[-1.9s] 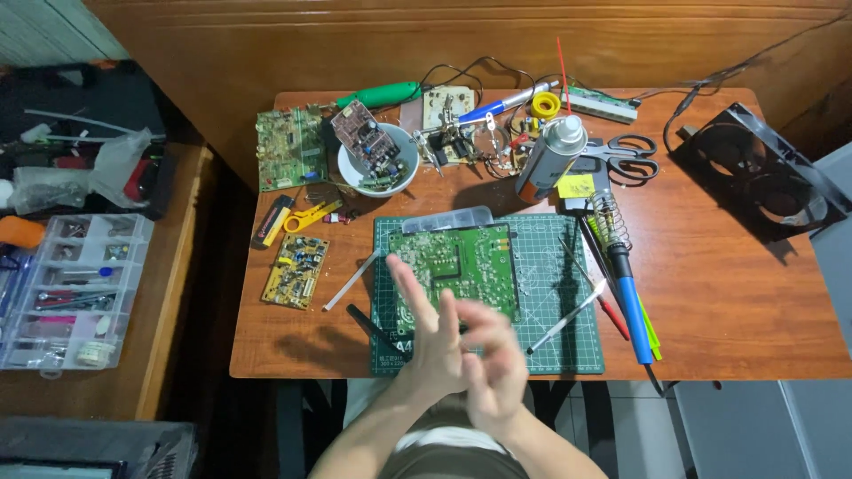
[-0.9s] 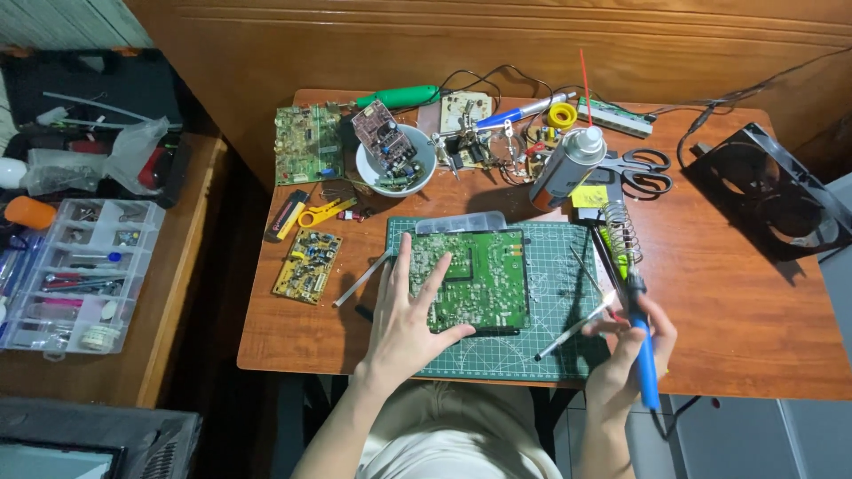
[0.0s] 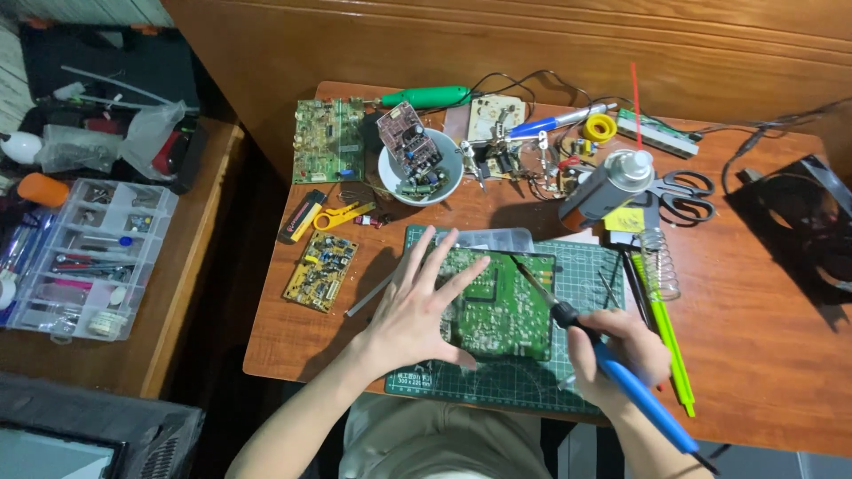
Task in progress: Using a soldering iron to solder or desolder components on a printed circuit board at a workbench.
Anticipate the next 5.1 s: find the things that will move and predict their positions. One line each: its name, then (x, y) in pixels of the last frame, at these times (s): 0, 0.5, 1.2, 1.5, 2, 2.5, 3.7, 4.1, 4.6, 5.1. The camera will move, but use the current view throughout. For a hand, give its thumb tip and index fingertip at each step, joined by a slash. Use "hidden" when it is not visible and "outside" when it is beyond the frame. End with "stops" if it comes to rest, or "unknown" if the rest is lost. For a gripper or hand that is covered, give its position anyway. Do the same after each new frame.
blue-handled soldering iron: (594, 343) (588, 348) (563, 361) (562, 358) (565, 357) (576, 355) stops
left hand: (479, 372)/(484, 258) (476, 355)/(448, 254) (478, 349)/(456, 281) stops
right hand: (576, 330)/(586, 323) (573, 340)/(582, 332) (550, 347)/(551, 356) (550, 342)/(549, 352) (551, 346)/(557, 351) (571, 339)/(573, 349) stops

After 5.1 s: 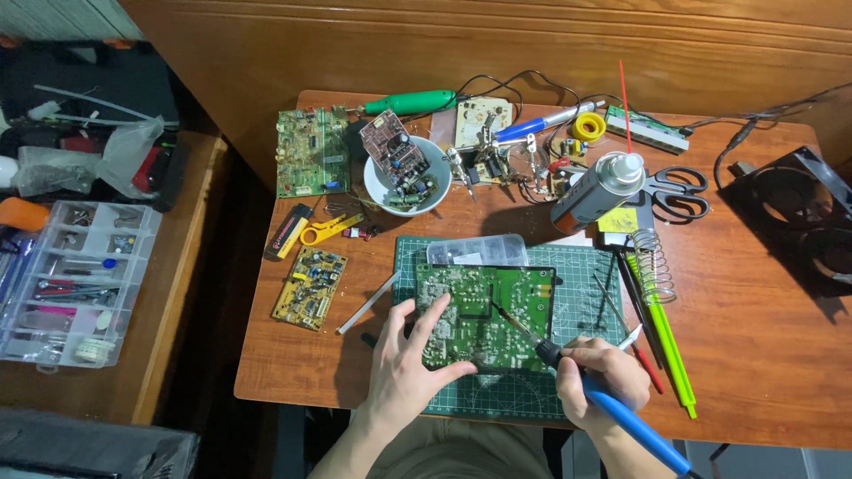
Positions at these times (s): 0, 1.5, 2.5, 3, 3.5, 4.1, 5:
blue-handled soldering iron: (575, 377) (574, 374) (573, 377) (571, 377) (559, 382) (580, 378) (546, 407)
right hand: (566, 358)/(566, 366) (568, 355)/(570, 363) (564, 357)/(563, 366) (559, 356)/(560, 366) (545, 362)/(547, 373) (568, 357)/(569, 366) (531, 392)/(538, 394)

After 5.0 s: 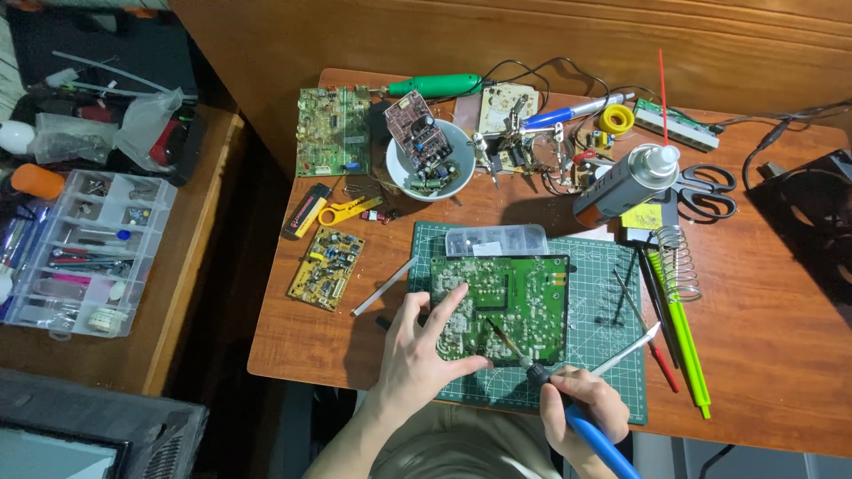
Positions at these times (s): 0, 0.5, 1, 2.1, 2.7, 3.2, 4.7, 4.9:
right hand: (548, 383)/(554, 386) (554, 384)/(560, 381) (555, 387)/(561, 385) (563, 390)/(566, 394) (557, 389)/(561, 394) (552, 391)/(557, 391) stops

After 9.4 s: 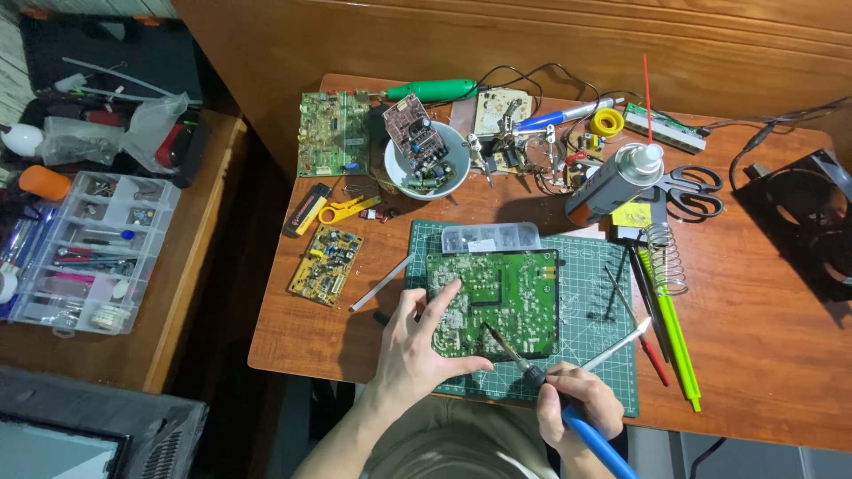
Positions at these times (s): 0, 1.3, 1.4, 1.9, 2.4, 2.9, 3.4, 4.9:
blue-handled soldering iron: (558, 400) (570, 406) (569, 405) (567, 404) (565, 405) (565, 403) (567, 406) (575, 399)
right hand: (549, 383)/(549, 385) (569, 391)/(568, 395) (567, 388)/(565, 395) (564, 386)/(564, 395) (559, 386)/(560, 395) (560, 386)/(560, 390) (561, 388)/(560, 393) (570, 380)/(571, 389)

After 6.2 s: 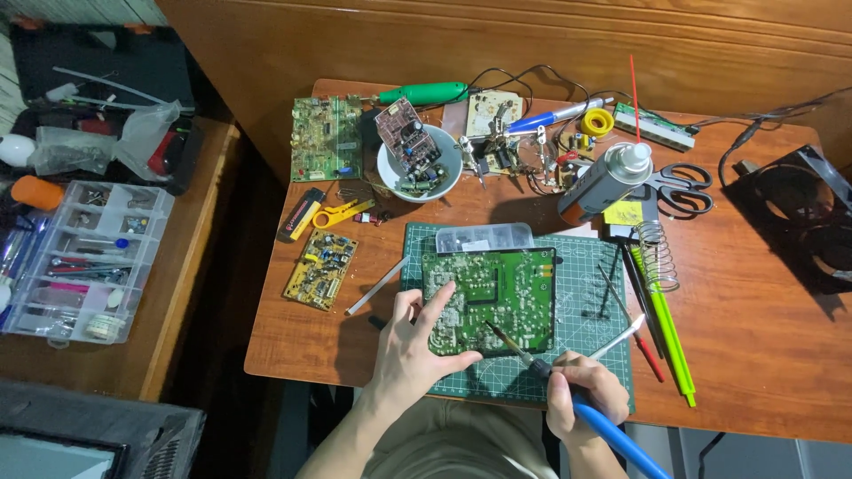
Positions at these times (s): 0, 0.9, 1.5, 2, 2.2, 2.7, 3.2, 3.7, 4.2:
right hand: (560, 371)/(560, 381) (559, 372)/(558, 380) (565, 373)/(564, 378) (561, 371)/(560, 378) (559, 372)/(558, 377) (557, 372)/(556, 377) (563, 374)/(564, 380) (572, 379)/(571, 384) (575, 380)/(575, 395)

